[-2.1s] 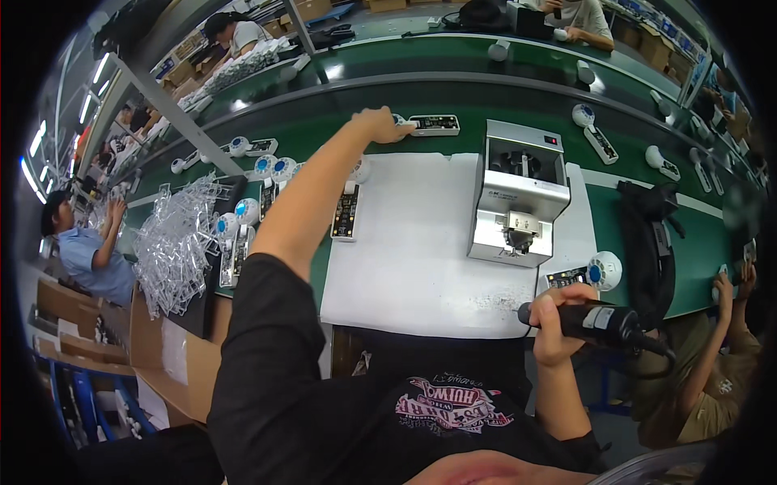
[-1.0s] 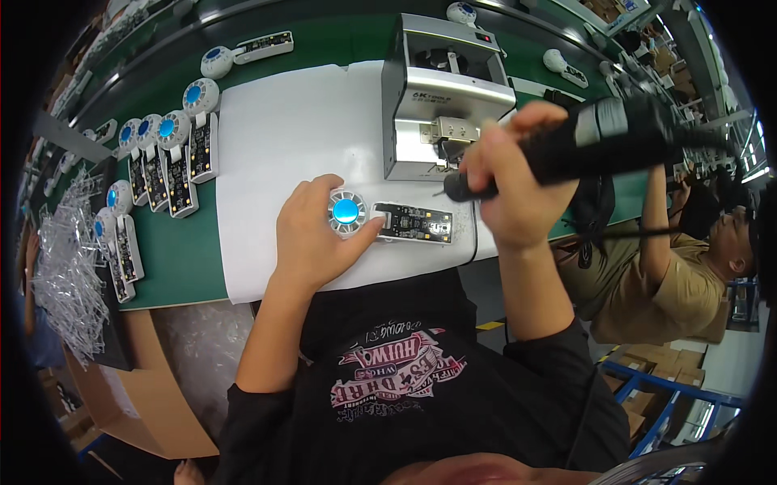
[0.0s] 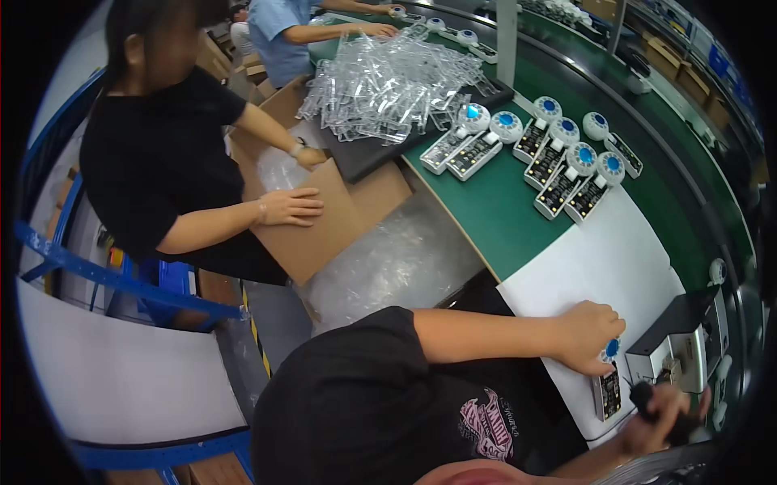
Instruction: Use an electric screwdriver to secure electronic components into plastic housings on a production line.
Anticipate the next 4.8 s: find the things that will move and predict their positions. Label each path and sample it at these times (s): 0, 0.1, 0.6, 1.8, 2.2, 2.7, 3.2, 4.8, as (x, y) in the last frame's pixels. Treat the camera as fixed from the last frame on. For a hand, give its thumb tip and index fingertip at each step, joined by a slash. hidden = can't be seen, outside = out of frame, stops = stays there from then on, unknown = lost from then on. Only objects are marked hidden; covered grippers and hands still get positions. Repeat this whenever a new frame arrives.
black electric screwdriver: (662, 412) (639, 419) outside (672, 419) (667, 409) (701, 434) (681, 422) (669, 433)
white handheld fan with exposed circuit board: (607, 378) (605, 363) (608, 361) (604, 355) stops
left hand: (605, 366)/(610, 332) (601, 364)/(607, 329) (599, 349)/(606, 318) (597, 346)/(605, 316) (596, 346)/(604, 316) (597, 340)/(604, 312) stops
right hand: (672, 404)/(700, 388) (650, 479)/(687, 452) unknown

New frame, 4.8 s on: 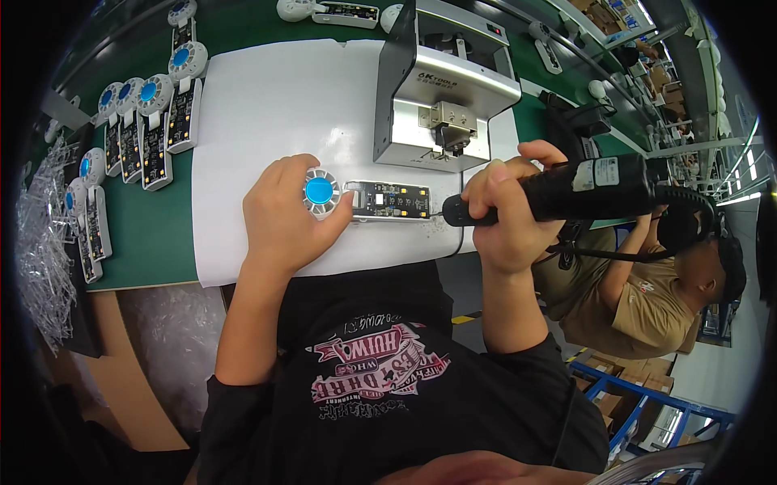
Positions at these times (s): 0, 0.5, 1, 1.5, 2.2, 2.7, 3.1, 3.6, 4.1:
black electric screwdriver: (556, 193) (560, 220) (532, 216) (530, 218) (613, 172) (573, 185) (558, 183) (604, 157) (537, 157)
white handheld fan with exposed circuit board: (367, 198) (299, 168) outside stops
white handheld fan with exposed circuit board: (182, 24) (182, 24) (182, 24) (151, 1) (360, 196) (376, 209) (374, 212) (371, 205) (379, 204)
left hand: (341, 193)/(316, 167) (281, 164)/(244, 131) outside unknown
right hand: (494, 170)/(521, 141) (527, 203)/(549, 179) (491, 205)/(508, 192) (493, 216)/(514, 197) (560, 127)/(590, 117) (524, 159)/(547, 134) (502, 160)/(523, 134) (554, 119)/(577, 94) (473, 135)/(502, 104)

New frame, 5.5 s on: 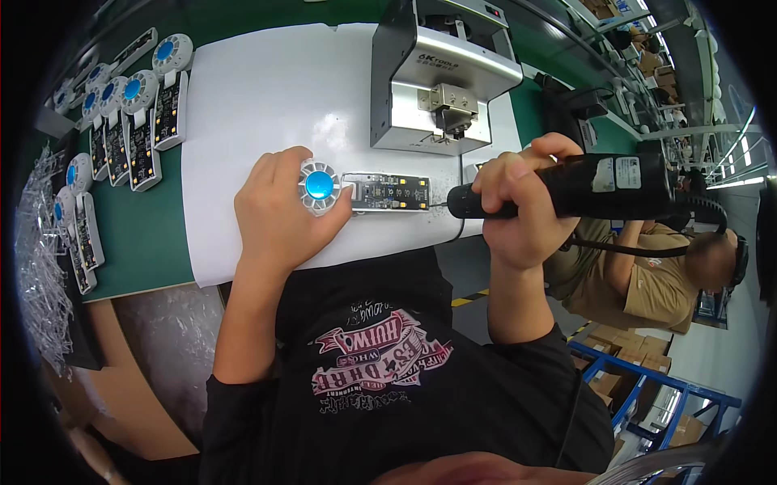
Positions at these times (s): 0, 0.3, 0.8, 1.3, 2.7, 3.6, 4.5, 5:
black electric screwdriver: (568, 189) (562, 193) (615, 129) (541, 178) (546, 225) (625, 134) (573, 172) (596, 109)
white handheld fan with exposed circuit board: outside outside outside outside (181, 16) (362, 176) (364, 196) (363, 188)
right hand: (512, 168)/(537, 136) (504, 171)/(527, 140) (568, 80)/(592, 69) (467, 159)/(489, 112) (492, 219)/(515, 197) (573, 73)/(599, 60) (508, 148)/(531, 120) (525, 61)/(557, 48)

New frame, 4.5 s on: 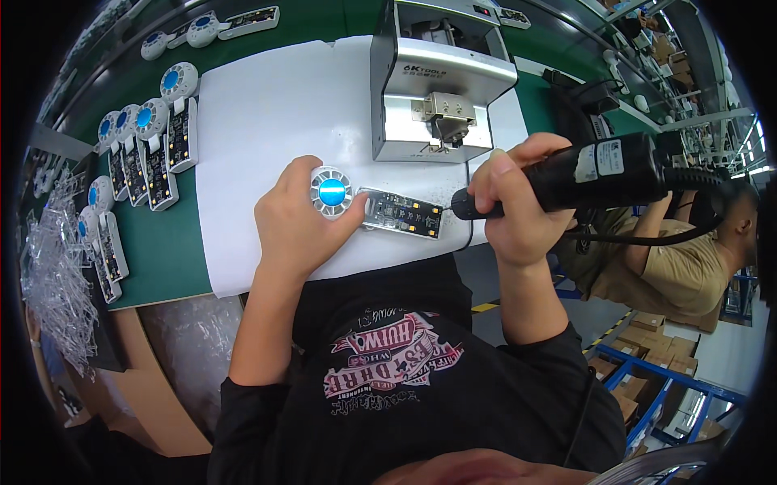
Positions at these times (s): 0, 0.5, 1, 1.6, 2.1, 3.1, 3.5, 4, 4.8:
black electric screwdriver: (565, 179) (580, 117) (498, 124) (616, 142) (517, 166) (613, 142) (574, 176) (555, 193) (545, 224)
white handheld fan with exposed circuit board: (376, 206) (368, 216) (343, 216) (336, 217) (330, 218) (346, 224) (351, 219) (353, 209) (266, 23)
right hand: (498, 160)/(521, 131) (503, 76)/(536, 58) (405, 128)/(429, 98) (544, 82)/(568, 66) (433, 156)/(457, 118) (532, 99)/(571, 76) (505, 153)/(528, 121) (478, 177)/(504, 145) (483, 215)/(512, 192)

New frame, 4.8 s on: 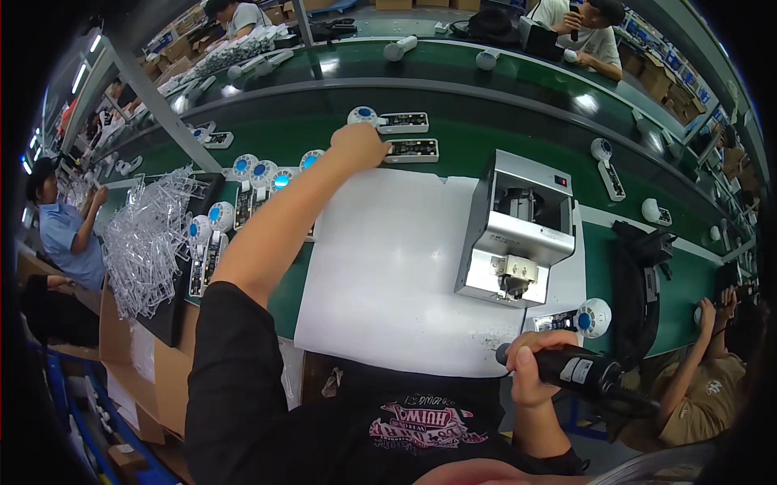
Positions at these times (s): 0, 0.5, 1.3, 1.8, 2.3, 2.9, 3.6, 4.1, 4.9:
black electric screwdriver: (565, 366) (579, 388) (552, 335) hidden hidden hidden (601, 393) (562, 365) (573, 393)
white handheld fan with exposed circuit board: (396, 150) (274, 170) stops
left hand: (388, 144)/(362, 135) (444, 339)/(439, 326) (562, 421)/(579, 279) (612, 410)/(647, 363) (591, 438)/(604, 425) (602, 420)/(614, 407) (593, 392)/(622, 386) (554, 371)/(592, 367) (551, 395)/(601, 394)
right hand: (519, 351)/(546, 338) (574, 372)/(614, 332) (534, 350)/(541, 326) (524, 387)/(515, 371) (429, 367)/(416, 351) (485, 324)/(485, 301) (565, 370)/(584, 345) (511, 349)/(551, 317) (519, 367)/(553, 342)

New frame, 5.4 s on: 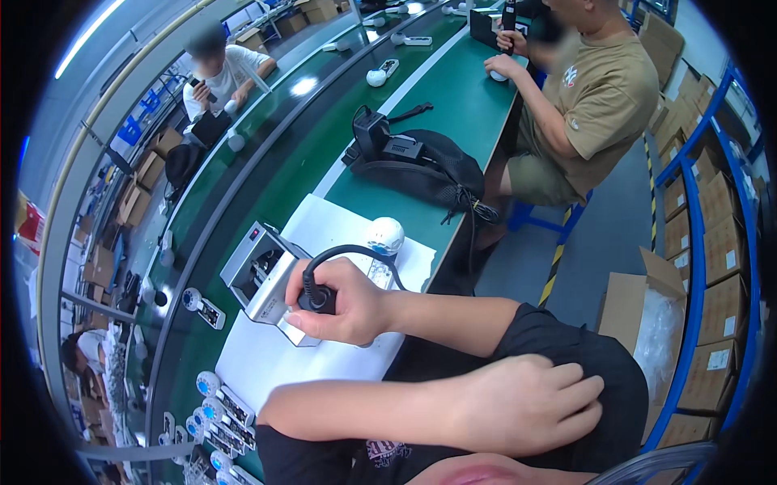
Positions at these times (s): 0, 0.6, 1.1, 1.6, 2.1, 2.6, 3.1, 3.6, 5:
black electric screwdriver: (316, 299) (339, 337) (361, 329) (379, 332) (366, 350) (319, 322) (298, 320) (313, 313) (312, 331)
white handheld fan with exposed circuit board: (203, 308) (203, 308) (195, 350) (209, 353) (289, 377) (307, 374) (317, 368) (319, 366) (313, 359)
left hand: (558, 415)/(594, 388) (637, 337)/(624, 315) (189, 333)/(181, 334) (212, 345)/(177, 325) (279, 364)/(248, 348) (304, 381)/(275, 363) (318, 380)/(291, 364) (319, 378)/(293, 363) (314, 374)/(289, 363)
right hand: (297, 323)/(296, 307) (315, 323)/(308, 306) (383, 332)/(374, 295) (391, 370)/(363, 317) (391, 388)/(340, 338) (376, 348)/(291, 304) (342, 327)/(269, 305) (354, 315)/(286, 298) (348, 333)/(284, 314)

